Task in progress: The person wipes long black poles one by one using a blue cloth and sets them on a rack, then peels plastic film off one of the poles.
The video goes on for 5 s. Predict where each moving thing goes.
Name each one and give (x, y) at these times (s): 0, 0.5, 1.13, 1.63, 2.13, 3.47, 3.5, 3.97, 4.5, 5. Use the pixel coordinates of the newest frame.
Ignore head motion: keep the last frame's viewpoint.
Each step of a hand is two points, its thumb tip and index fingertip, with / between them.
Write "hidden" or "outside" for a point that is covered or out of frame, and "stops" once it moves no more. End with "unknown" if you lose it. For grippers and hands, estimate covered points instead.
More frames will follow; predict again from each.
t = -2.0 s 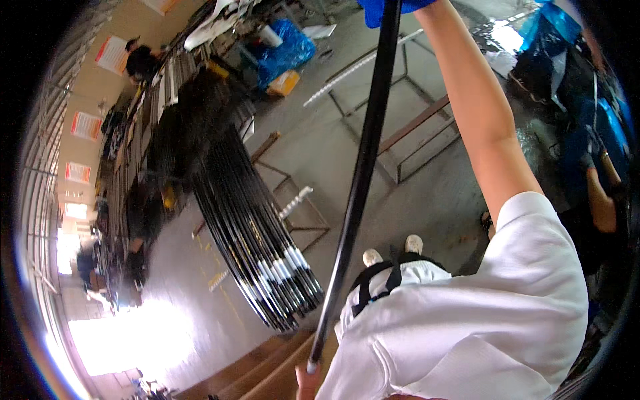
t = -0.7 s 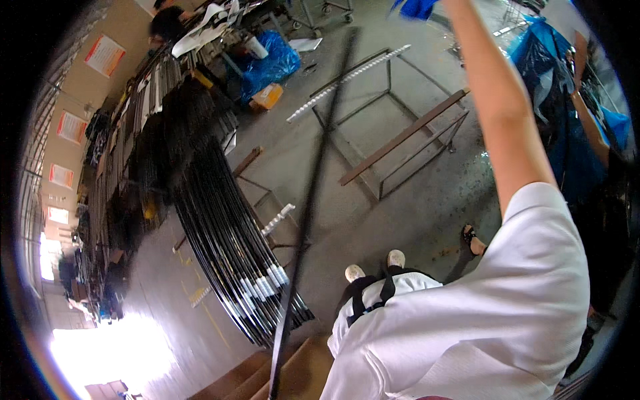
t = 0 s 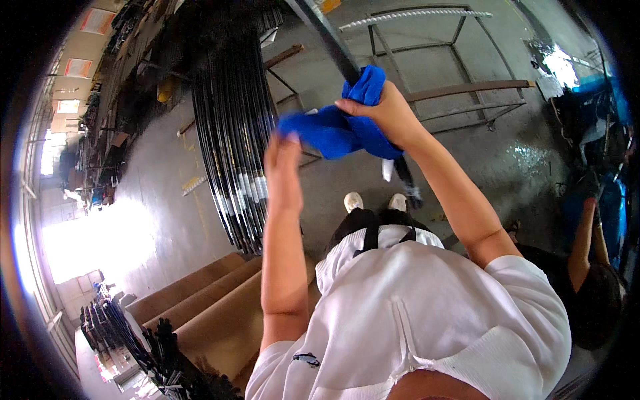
blue cloth: (342, 125) (390, 208) (387, 195) (362, 203) (355, 202) (372, 103) (369, 111) (407, 51) outside (414, 62)
long black pole with white band: (322, 30) (169, 115) (222, 129) (218, 135) hidden hidden hidden hidden hidden hidden
long black pole with white band: hidden hidden (416, 34) (416, 34) (416, 34) (425, 67) (422, 64) (380, 106) (380, 100) (308, 53)
left hand: (308, 132)/(310, 120) (182, 105)/(191, 112) (236, 157)/(230, 161) (229, 164)/(218, 163) (269, 142)/(267, 138) (391, 152)/(386, 144) (388, 149)/(382, 142) (315, 234)/(300, 235) (264, 298)/(252, 297) (321, 173)/(308, 182)
right hand: (337, 108)/(347, 107) (380, 205)/(381, 193) (388, 192)/(391, 185) (364, 204)/(366, 198) (363, 211)/(361, 202) (393, 91)/(394, 93) (390, 89)/(390, 94) (420, 22)/(415, 34) unknown

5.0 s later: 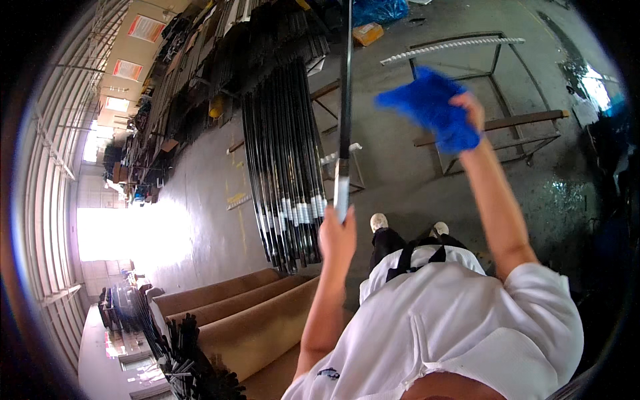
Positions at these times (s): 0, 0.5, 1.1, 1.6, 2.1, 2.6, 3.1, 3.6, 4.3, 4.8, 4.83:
blue cloth: (435, 106) (393, 171) (496, 31) (473, 43) (447, 57) (391, 202) (384, 244) (390, 204) (375, 214) (405, 225) (410, 226)
long black pole with white band: (346, 90) (419, 57) (416, 147) (337, 135) (415, 78) (325, 54) (209, 123) (254, 177) (293, 165) hidden hidden
left hand: (350, 211)/(338, 218) (392, 230)/(392, 234) (298, 313)/(286, 313) (303, 304)/(291, 303) (349, 248)/(330, 229) (370, 204)/(364, 179) (264, 155)/(277, 156) (274, 219)/(274, 226) (299, 212)/(289, 213) (310, 196)/(301, 190) (319, 191)/(312, 184)
right hand: (456, 94)/(439, 78) (402, 122)/(396, 140) outside/(499, 4) outside outside (347, 171)/(360, 170) (368, 232)/(371, 221) (410, 205)/(406, 203) (391, 217)/(389, 210) (418, 239)/(415, 230) (422, 243)/(420, 233)

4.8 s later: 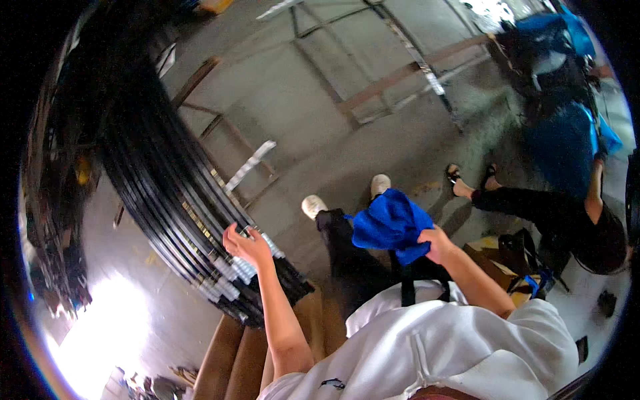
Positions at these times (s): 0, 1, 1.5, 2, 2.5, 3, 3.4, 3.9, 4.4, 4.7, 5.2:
blue cloth: (391, 224) (494, 211) (487, 207) (511, 158) (495, 182) (428, 256) (479, 49) hidden (490, 96) (434, 182) (434, 250)
long black pole with white band: (380, 12) (396, 27) (407, 25) outside (181, 7) (394, 44) (400, 109) (301, 181) (277, 83) outside (378, 56)
left hand: (250, 228)/(237, 224) (449, 116)/(444, 112) (496, 151)/(487, 132) (549, 161)/(529, 121) (499, 190)/(478, 168) (414, 255)/(388, 258) (327, 343)/(318, 347) (314, 363)/(308, 369) (350, 248)/(340, 252) (426, 232)/(409, 224) (419, 263)/(402, 259)
right hand: (419, 240)/(404, 225) (498, 226)/(492, 217) (486, 191)/(468, 157) (500, 199)/(494, 171) (513, 177)/(492, 169) (468, 169)/(455, 180) (506, 2)/(498, 16) unknown

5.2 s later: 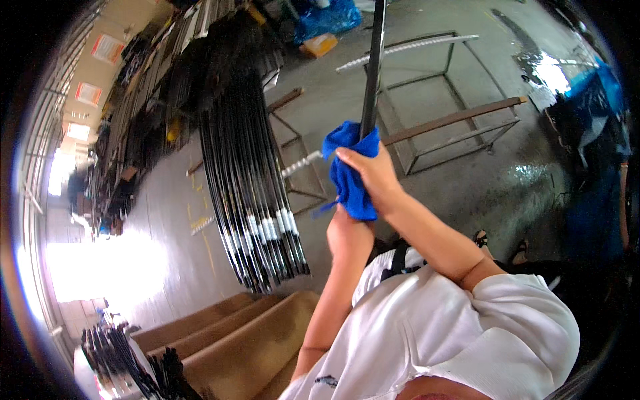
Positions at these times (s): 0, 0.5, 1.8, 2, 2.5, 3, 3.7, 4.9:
blue cloth: (350, 170) (393, 52) (385, 198) (354, 210) (374, 190) (410, 184) (483, 263) (436, 104)
long black pole with white band: (371, 95) (369, 131) (281, 142) (283, 125) stops
long black pole with white band: hidden hidden (342, 74) (342, 74) (342, 74) (342, 74) (430, 85) (459, 55)
left hand: (364, 213)/(353, 206) (296, 312)/(286, 313) (311, 216)/(299, 215) (334, 202)/(338, 203) (354, 169)/(361, 179) (458, 224)/(461, 202) (470, 160)/(464, 166) (391, 261)/(385, 257)
right hand: (340, 151)/(347, 140) (394, 22)/(387, 30) (391, 200)/(387, 194) (358, 220)/(358, 203) (388, 211)/(382, 191) (437, 199)/(430, 191) (501, 260)/(495, 252) (455, 74)/(436, 83)

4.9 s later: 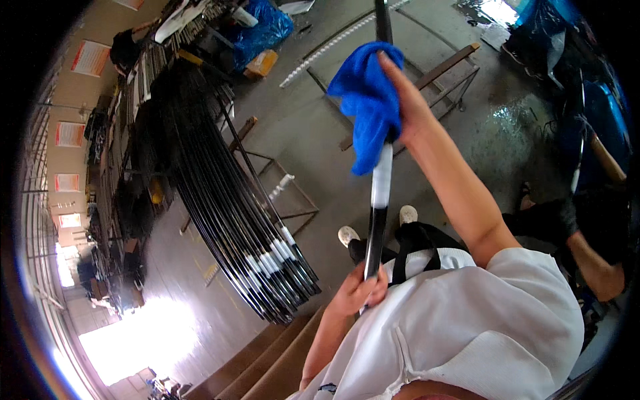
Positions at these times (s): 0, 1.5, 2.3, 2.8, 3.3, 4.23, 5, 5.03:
blue cloth: (368, 100) outside (309, 209) (314, 184) outside (286, 220) (391, 223) (397, 218)
long black pole with white band: (384, 30) (366, 164) (329, 86) (317, 84) (359, 155) (257, 111) (153, 260) (152, 262)
left hand: (379, 271)/(375, 267) (325, 342)/(316, 343) (345, 219)/(339, 213) (332, 267)/(323, 267) (346, 349)/(340, 353) (332, 218)/(322, 211) (176, 249)/(187, 248) (176, 252)/(187, 251)

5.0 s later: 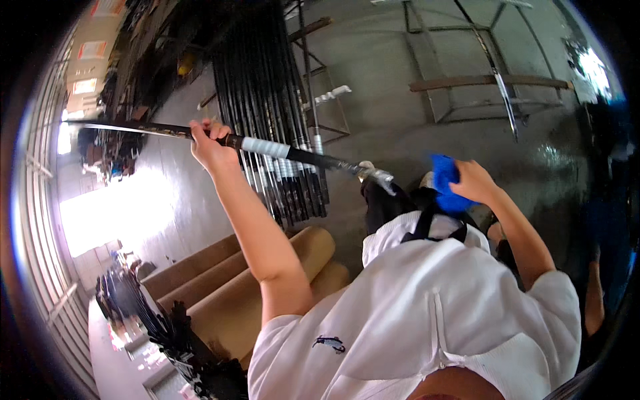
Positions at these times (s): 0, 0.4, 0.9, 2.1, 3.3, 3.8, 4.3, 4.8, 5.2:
blue cloth: (448, 184) (455, 175) (424, 191) (447, 205) (469, 131) (460, 78) (415, 109) (540, 30) hidden
long black pole with white band: (160, 129) (237, 113) (248, 109) hidden hidden hidden hidden hidden hidden
long black pole with white band: (471, 22) (471, 22) (471, 22) (471, 22) (485, 46) (486, 26) (451, 16) (439, 88) (468, 104)
left hand: (197, 120)/(210, 124) (256, 139)/(252, 145) (264, 137)/(254, 133) (269, 121)/(257, 119) (450, 158)/(456, 157) (389, 207)/(381, 196) (396, 152)/(380, 132) (320, 245)/(309, 247) (316, 265)/(309, 265)
right hand: (450, 183)/(454, 170) (463, 169)/(463, 164) (430, 188)/(438, 183) (454, 219)/(451, 211) (452, 157)/(457, 150) (479, 30)/(472, 47) (421, 72)/(425, 83) outside/(547, 4) unknown

